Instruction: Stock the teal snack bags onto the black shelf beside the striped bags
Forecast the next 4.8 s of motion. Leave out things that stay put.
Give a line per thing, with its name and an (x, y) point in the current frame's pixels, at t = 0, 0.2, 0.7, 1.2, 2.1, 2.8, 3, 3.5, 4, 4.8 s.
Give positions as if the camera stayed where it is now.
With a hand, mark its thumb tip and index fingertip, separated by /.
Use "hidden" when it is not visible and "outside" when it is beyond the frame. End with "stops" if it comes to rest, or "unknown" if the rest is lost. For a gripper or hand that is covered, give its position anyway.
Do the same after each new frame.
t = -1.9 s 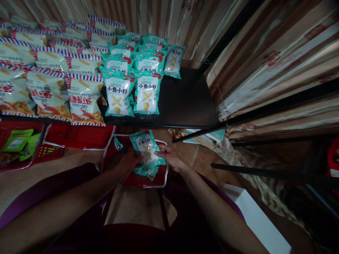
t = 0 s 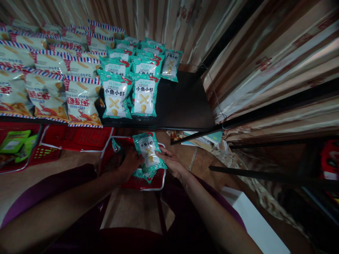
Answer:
teal snack bag: (149, 152) (149, 152) (145, 152) (142, 157) (147, 164) (149, 163) (145, 155) (145, 152) stops
left hand: (148, 160)/(145, 155) (143, 157)/(140, 150) (144, 147)/(143, 144) (138, 150)/(139, 149) (140, 148)/(140, 152) (149, 156)/(149, 155) (144, 151)/(144, 149) (146, 154)/(145, 150) (146, 157)/(145, 151) (149, 154)/(149, 150)
right hand: (156, 153)/(153, 150) (156, 152)/(153, 150) (147, 162)/(145, 149) (154, 152)/(152, 147) (155, 149)/(152, 148) (157, 147)/(155, 147) (152, 154)/(151, 151) (152, 156)/(151, 151) (153, 154)/(153, 147) (151, 153)/(147, 148)

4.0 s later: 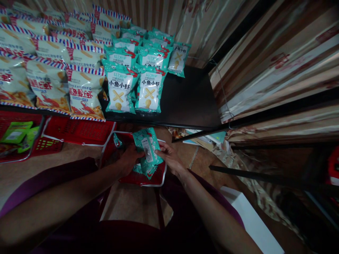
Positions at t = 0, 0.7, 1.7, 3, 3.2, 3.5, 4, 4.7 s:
teal snack bag: (147, 147) (150, 148) (152, 156) (194, 54) (189, 54) (185, 56) stops
left hand: (149, 153)/(147, 147) (151, 151)/(151, 146) (145, 159)/(146, 155) (190, 72)/(181, 62) (187, 70)/(178, 64) (186, 70)/(178, 66) (185, 70)/(180, 67) (183, 70)/(177, 67)
right hand: (155, 151)/(155, 143) (154, 150)/(149, 145) (158, 160)/(154, 155) (190, 66)/(188, 70) (186, 65)/(184, 70) (184, 70)/(183, 74) (184, 69)/(184, 74) (181, 70)/(184, 74)

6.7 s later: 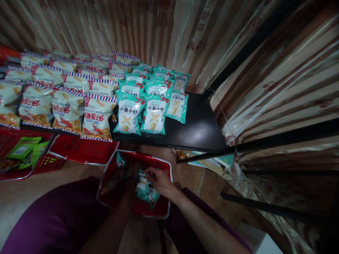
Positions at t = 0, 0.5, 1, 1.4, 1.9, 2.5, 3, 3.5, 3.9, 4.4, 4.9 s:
teal snack bag: hidden (149, 183) (151, 173) (160, 185) (157, 197) (151, 170) (149, 169) (146, 169) (147, 167) (145, 171) (142, 175)
right hand: (148, 176)/(143, 175) (158, 167)/(156, 165) (167, 164)/(164, 167) (167, 164)/(167, 170) (155, 170)/(153, 174) (157, 178)/(159, 180) (154, 184)/(154, 182) (153, 183)/(156, 183) (162, 171)/(164, 177) (158, 177)/(162, 181) (156, 181)/(160, 184)

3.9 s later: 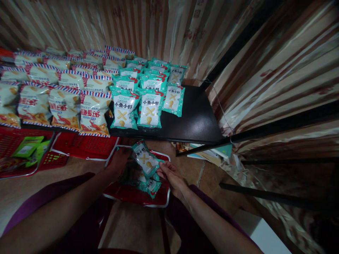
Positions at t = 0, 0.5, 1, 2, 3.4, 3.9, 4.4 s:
teal snack bag: (146, 159) (144, 164) (141, 167) (143, 166) (148, 161) stops
right hand: (159, 163)/(162, 168) (157, 168)/(160, 172) (154, 172)/(159, 175) (158, 166)/(160, 169) (160, 162)/(158, 161) (159, 162)/(157, 161) (157, 164)/(159, 163)

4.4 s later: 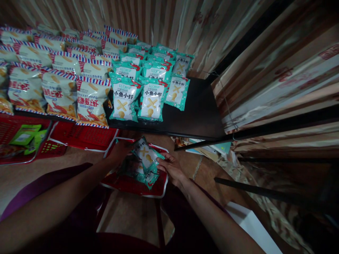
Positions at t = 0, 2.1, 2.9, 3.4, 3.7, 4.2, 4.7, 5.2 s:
teal snack bag: (146, 155) (148, 169) (143, 161) (143, 161) (144, 161) (142, 161) (139, 152) (140, 151)
right hand: (157, 158)/(158, 156) (155, 155)/(155, 156) (151, 147)/(151, 149) (151, 146)/(151, 148) (151, 146)/(152, 149) (152, 145)/(151, 147) (148, 156)/(150, 154) (149, 157)/(152, 153)

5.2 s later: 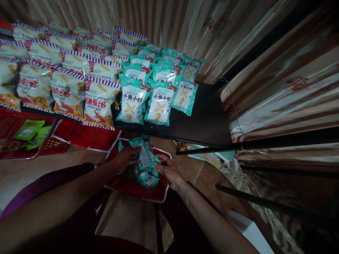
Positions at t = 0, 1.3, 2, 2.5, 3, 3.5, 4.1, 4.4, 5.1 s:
left hand: (142, 147)/(142, 148) (146, 151)/(146, 151) (145, 152)/(143, 152) (146, 155)/(145, 154) (149, 156)/(150, 155) (149, 158)/(150, 157) (149, 154)/(148, 154) (149, 153)/(147, 153) (152, 157)/(149, 154)
right hand: (154, 162)/(155, 158) (151, 164)/(154, 163) (150, 164)/(152, 164) (154, 157)/(153, 154) (155, 156)/(154, 153) (155, 156)/(153, 154) (155, 157)/(156, 154) (152, 162)/(155, 153) (155, 164)/(153, 150)

